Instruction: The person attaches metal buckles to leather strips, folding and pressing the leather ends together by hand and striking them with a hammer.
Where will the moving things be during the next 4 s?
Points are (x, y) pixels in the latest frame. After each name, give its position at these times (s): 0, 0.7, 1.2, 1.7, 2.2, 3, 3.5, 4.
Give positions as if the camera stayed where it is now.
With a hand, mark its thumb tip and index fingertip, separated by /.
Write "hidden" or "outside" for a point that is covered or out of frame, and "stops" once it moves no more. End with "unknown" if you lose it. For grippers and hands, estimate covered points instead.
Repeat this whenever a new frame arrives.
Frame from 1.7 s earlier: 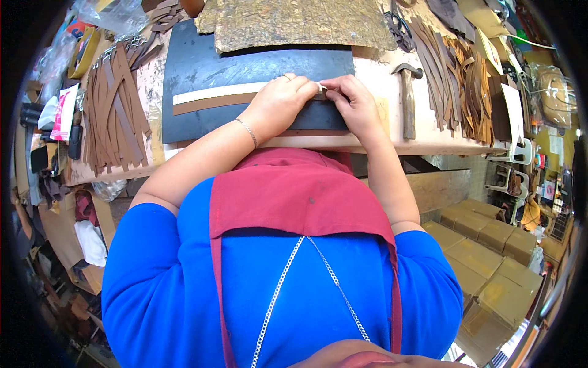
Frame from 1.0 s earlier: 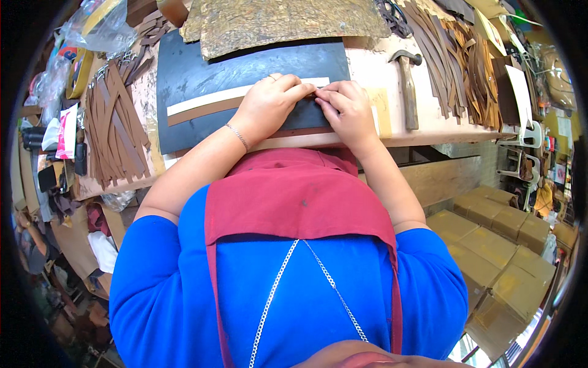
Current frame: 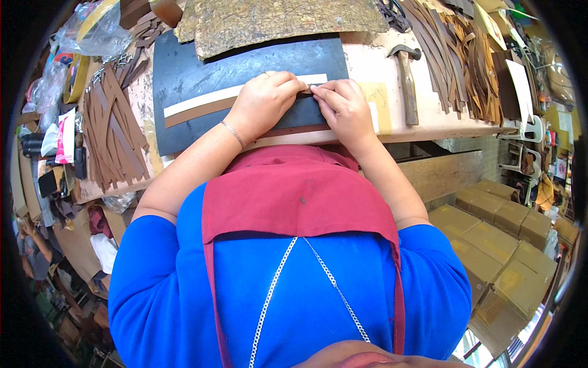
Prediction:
brown leather strip: (232, 102) (231, 102) (231, 103) (227, 104) (228, 103) (231, 108) (231, 108) (286, 102)
metal buckle ring: hidden hidden hidden hidden hidden (290, 54) (320, 67) (339, 70)
left hand: (293, 94)/(303, 87) (292, 90)/(302, 82) (200, 21)/(200, 11) (117, 39)/(117, 39) (139, 35)/(139, 38) (276, 45)/(284, 37) (306, 66)/(311, 54) (302, 75)/(306, 71)
right hand: (319, 100)/(315, 91) (320, 90)/(319, 79) (316, 92)/(307, 82) (314, 90)/(309, 82) (315, 92)/(310, 82) (301, 86)/(309, 57) (327, 74)/(327, 69) (336, 78)/(341, 66)

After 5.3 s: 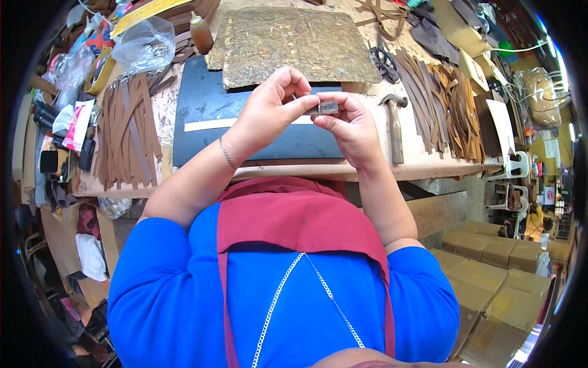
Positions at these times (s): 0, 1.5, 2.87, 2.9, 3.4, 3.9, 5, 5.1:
brown leather strip: (311, 109) (303, 113) (295, 123) (296, 123) (297, 124) (270, 128) (257, 126) (256, 125)
metal buckle ring: (321, 109) (327, 115) (333, 124) (333, 124) (334, 125) hidden (318, 129) (316, 129)
left hand: (314, 101)/(306, 91) (319, 117)/(322, 120) (306, 125)/(307, 126) (306, 125)/(308, 126) (316, 130)/(311, 126) (259, 129)/(254, 119) (287, 134)/(293, 124) (286, 133)/(295, 123)
right hand: (317, 120)/(316, 96) (322, 129)/(325, 103) (333, 125)/(330, 113) (333, 125)/(330, 113) (334, 127)/(329, 116) (322, 127)/(317, 121) (318, 137)/(322, 130) (319, 136)/(322, 129)

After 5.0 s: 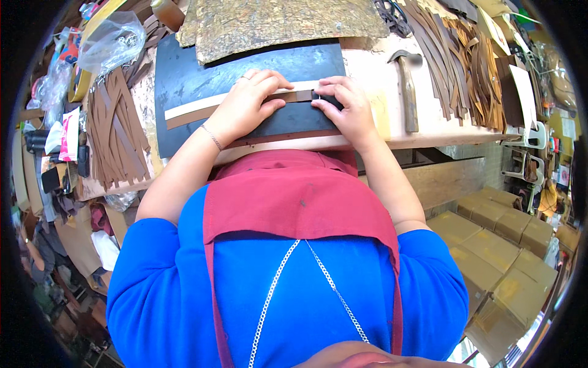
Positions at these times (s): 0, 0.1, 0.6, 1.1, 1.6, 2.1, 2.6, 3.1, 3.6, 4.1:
brown leather strip: (239, 102) (238, 101) (238, 101) (226, 108) (231, 107) stops
claw hammer with wooden handle: (408, 86) (408, 86) (408, 86) (408, 86) (408, 86) (342, 94) (327, 110) (324, 105) (400, 79) (402, 79)
left hand: (280, 103)/(286, 91) (278, 102)/(287, 89) (280, 102)/(287, 93) (288, 101)/(291, 94) (289, 99)/(286, 93) (276, 94)/(278, 88) (276, 92)/(273, 83) (276, 89)/(273, 83) (297, 101)/(299, 88) (295, 100)/(296, 87)
right hand: (316, 102)/(320, 95) (317, 101)/(321, 94) (318, 104)/(320, 98) (311, 102)/(312, 95) (356, 80)/(358, 65) (355, 115)/(356, 80) (332, 132)/(327, 98) (333, 116)/(329, 84) (397, 86)/(395, 66) (395, 86)/(393, 72)

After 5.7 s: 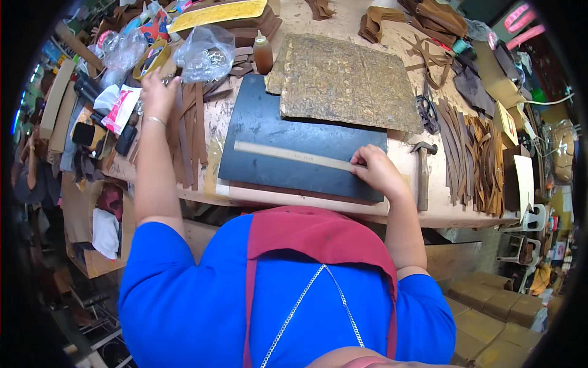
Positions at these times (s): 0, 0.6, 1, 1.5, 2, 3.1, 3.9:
brown leather strip: (177, 99) (182, 111) (185, 103) (158, 113) hidden hidden hidden
white measuring strip: (296, 155) (248, 82) (221, 120) stops
left hand: (172, 75)/(158, 66) (242, 101)/(247, 91) (217, 99)/(216, 94) (179, 82)/(178, 85) (343, 176)/(355, 155) (356, 182)/(365, 165) (354, 180)/(364, 164)
right hand: (354, 169)/(356, 163) (353, 150)/(362, 123) (351, 175)/(351, 160) (367, 266)/(361, 259) (357, 257)/(354, 251) (365, 256)/(362, 257) (428, 247)/(429, 242)

